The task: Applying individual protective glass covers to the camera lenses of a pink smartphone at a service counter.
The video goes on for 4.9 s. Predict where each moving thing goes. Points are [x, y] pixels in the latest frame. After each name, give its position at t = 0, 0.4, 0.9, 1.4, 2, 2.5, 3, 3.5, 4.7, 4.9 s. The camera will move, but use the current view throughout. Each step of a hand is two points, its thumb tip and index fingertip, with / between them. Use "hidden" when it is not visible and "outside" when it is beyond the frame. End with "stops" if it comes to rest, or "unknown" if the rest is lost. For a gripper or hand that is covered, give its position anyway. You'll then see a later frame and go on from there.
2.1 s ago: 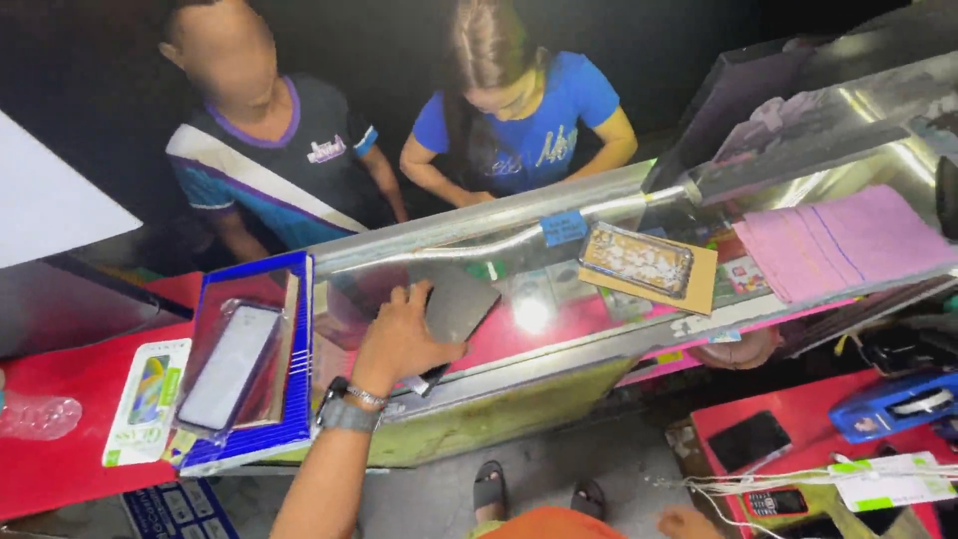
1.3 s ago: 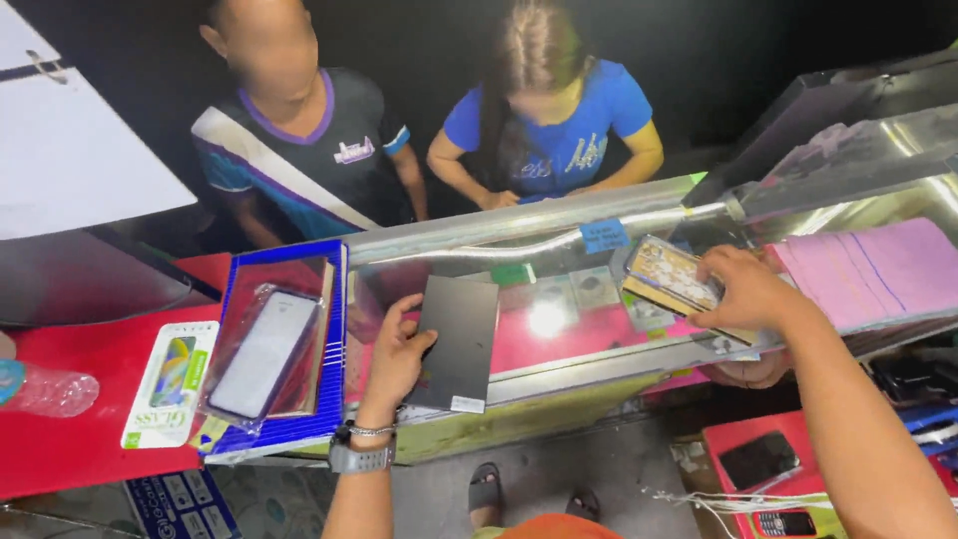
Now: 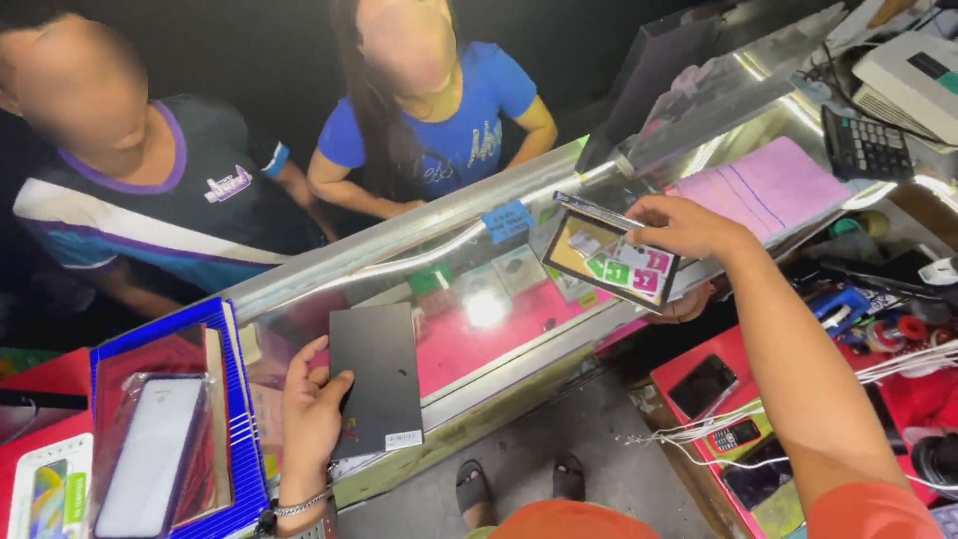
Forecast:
brown tempered glass box: [611, 259] [611, 259] [611, 260] [619, 264] [623, 263] [631, 264] [592, 255] [608, 268] stops
clear floral phone case: [602, 214] [601, 214] [601, 215] [609, 212] [613, 202] [609, 203] [602, 240] [605, 251] stops
pink smartphone: hidden hidden hidden hidden hidden hidden [477, 152] [477, 152] [477, 152] [366, 369]
small clear lens cover packet: hidden hidden hidden hidden hidden [615, 236] [486, 371] [397, 451] [489, 407] [493, 378]
left hand: [345, 374]/[331, 342] [346, 375]/[330, 341] [347, 374]/[333, 341] [342, 365]/[326, 336] [621, 284]/[635, 260] [617, 245]/[622, 238] [497, 355]/[510, 362] [337, 483]/[344, 464] [321, 440]/[301, 383] [335, 407]/[319, 325]
right hand: [627, 237]/[625, 226] [627, 236]/[636, 237] [626, 239]/[635, 236] [633, 231]/[645, 236] [639, 220]/[645, 230] [637, 224]/[641, 232] [607, 298]/[616, 261] [431, 446]/[430, 453] [499, 411]/[497, 413] [500, 385]/[504, 391]

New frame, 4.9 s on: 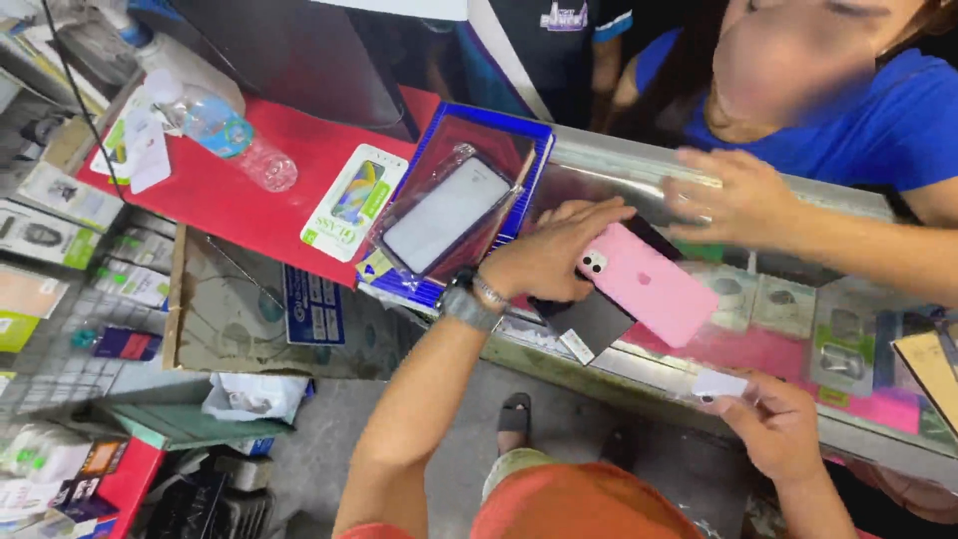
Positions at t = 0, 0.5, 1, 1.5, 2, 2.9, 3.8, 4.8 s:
brown tempered glass box: [931, 374] [931, 374] [931, 374] [931, 374] [931, 374] [931, 374] [931, 374] outside
pink smartphone: [647, 284] [642, 280] [633, 283] [630, 282] [623, 294] stops
small clear lens cover packet: [716, 385] [713, 360] [701, 350] [699, 355] [677, 383] [770, 440] [735, 414] [782, 345]
left hand: [582, 289]/[630, 212] [586, 325]/[607, 234] [585, 336]/[591, 248] [581, 321]/[575, 263] [645, 373]/[651, 370] [755, 463]/[754, 458] [693, 424]/[733, 415] [943, 500]/outside
right hand: [719, 397]/[716, 404] [712, 379]/[721, 393] [696, 366]/[706, 382] [697, 370]/[694, 377] [691, 398]/[677, 401] [768, 458]/[764, 472] [881, 443]/[908, 433] outside

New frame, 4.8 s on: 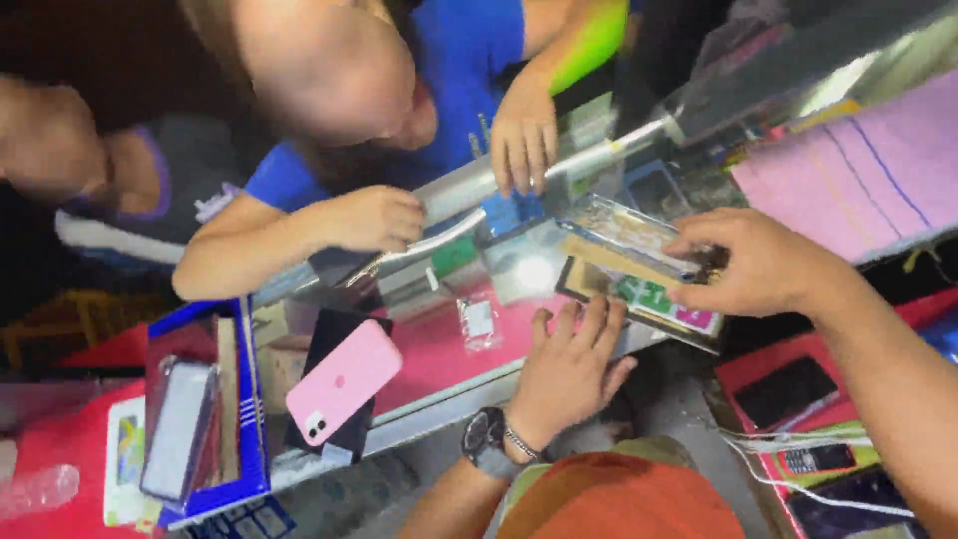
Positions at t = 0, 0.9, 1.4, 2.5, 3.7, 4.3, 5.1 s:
brown tempered glass box: [641, 287] [648, 280] [645, 288] hidden [551, 251] stops
clear floral phone case: [635, 237] [631, 223] [631, 231] hidden hidden [452, 220] [452, 220]
small clear lens cover packet: hidden [595, 249] [520, 270] [282, 506] [267, 499] [331, 448] [332, 436]
left hand: [635, 360]/[617, 303] [577, 264]/[587, 278] [517, 291]/[532, 308] [326, 498]/[330, 499] [339, 496]/[333, 498] [406, 456]/[395, 464] [375, 429]/[375, 437]
right hand: [675, 299]/[668, 257] [677, 257]/[670, 242] [670, 287]/[660, 246] [379, 468]/[383, 470] [368, 504]/[373, 485] [408, 456]/[408, 458] [427, 427]/[427, 436]

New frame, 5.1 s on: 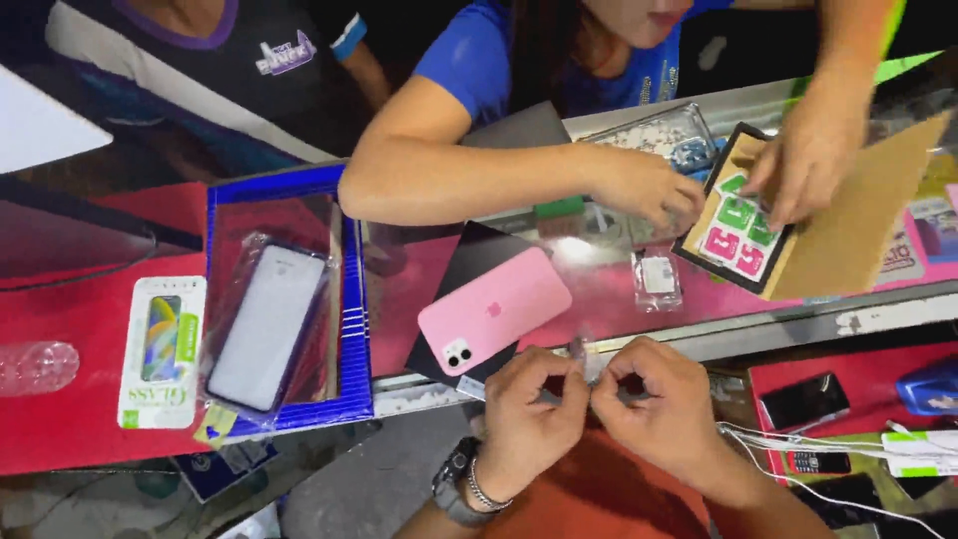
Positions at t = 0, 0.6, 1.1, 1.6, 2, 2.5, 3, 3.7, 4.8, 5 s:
small clear lens cover packet: [587, 364] [602, 333] [622, 319] [627, 306] [693, 273] [687, 287] [658, 287] stops
small round lens cover: hidden hidden hidden hidden hidden [495, 305] [513, 325] [543, 359] [537, 402] [530, 392]
left hand: [574, 364]/[573, 373] [588, 350]/[596, 344] [600, 333]/[609, 316] [609, 326]/[618, 316] [549, 338]/[558, 328] [476, 318]/[490, 304] [483, 308]/[500, 300] [527, 370]/[525, 346] [535, 409]/[514, 393] [528, 408]/[506, 383]
right hand: [610, 373]/[619, 383] [661, 352]/[664, 320] [646, 315]/[643, 316] [640, 315]/[643, 307] [695, 286]/[706, 270] [695, 299]/[707, 288] [656, 308]/[686, 254] [576, 374]/[568, 355] [562, 401]/[560, 397] [557, 391]/[554, 391]

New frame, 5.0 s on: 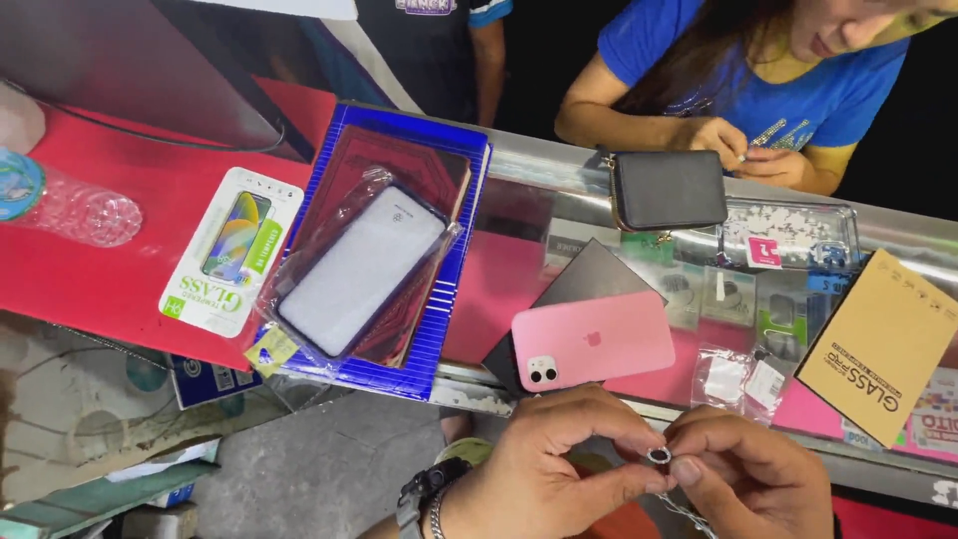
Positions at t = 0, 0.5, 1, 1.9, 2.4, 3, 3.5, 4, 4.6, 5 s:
small round lens cover: [659, 455] [601, 395] [555, 391] [552, 389] [556, 385] [555, 388] [537, 378] stops
left hand: [667, 476]/[657, 441] [523, 395]/[517, 357] [526, 380]/[527, 353] [523, 371]/[521, 355] [524, 376]/[523, 360] [526, 376]/[525, 363] [531, 379]/[527, 356] [528, 398]/[500, 390] [513, 411]/[491, 402] [524, 404]/[522, 378]
right hand: [675, 461]/[670, 460] [617, 389]/[607, 398] [572, 397]/[563, 401] [572, 400]/[579, 393] [562, 401]/[572, 394] [568, 403]/[575, 400] [703, 382]/[717, 389] [709, 361]/[723, 371] [710, 354]/[724, 365] [707, 352]/[722, 364]

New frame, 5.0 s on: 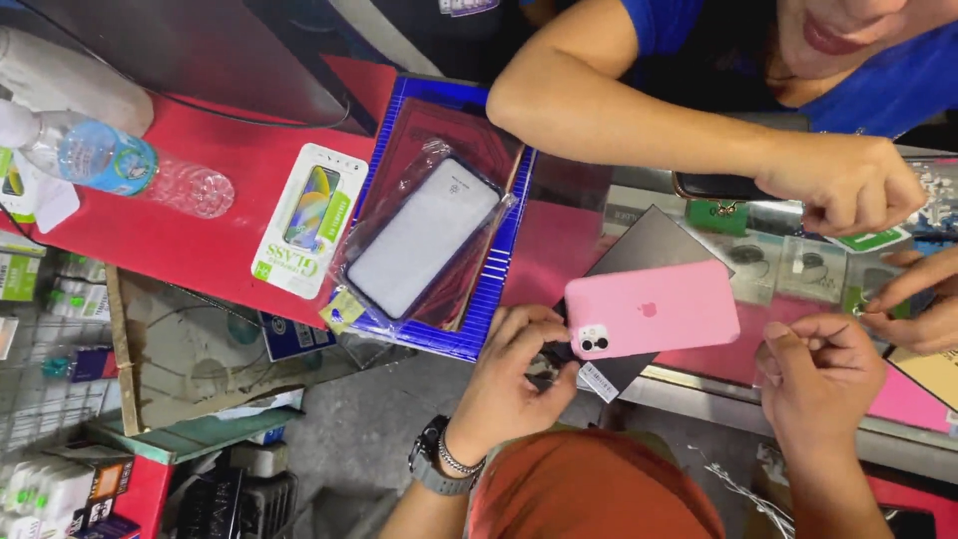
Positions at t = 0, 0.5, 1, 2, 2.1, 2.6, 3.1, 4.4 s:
small round lens cover: [587, 344] [587, 345] [585, 347] [582, 344] [576, 342] [568, 383] [560, 387] hidden
left hand: [571, 367]/[569, 342] [586, 359]/[590, 337] [585, 360]/[589, 341] [570, 342]/[577, 334] [568, 343]/[576, 335] [554, 385]/[565, 376] [551, 395]/[553, 383] [527, 374]/[539, 380]
right hand: [775, 325]/[791, 337] [769, 325]/[786, 334] [768, 324]/[782, 336] [764, 324]/[780, 335] [765, 323]/[780, 335] [753, 354]/[775, 360] [671, 389]/[682, 384] [519, 350]/[608, 383]

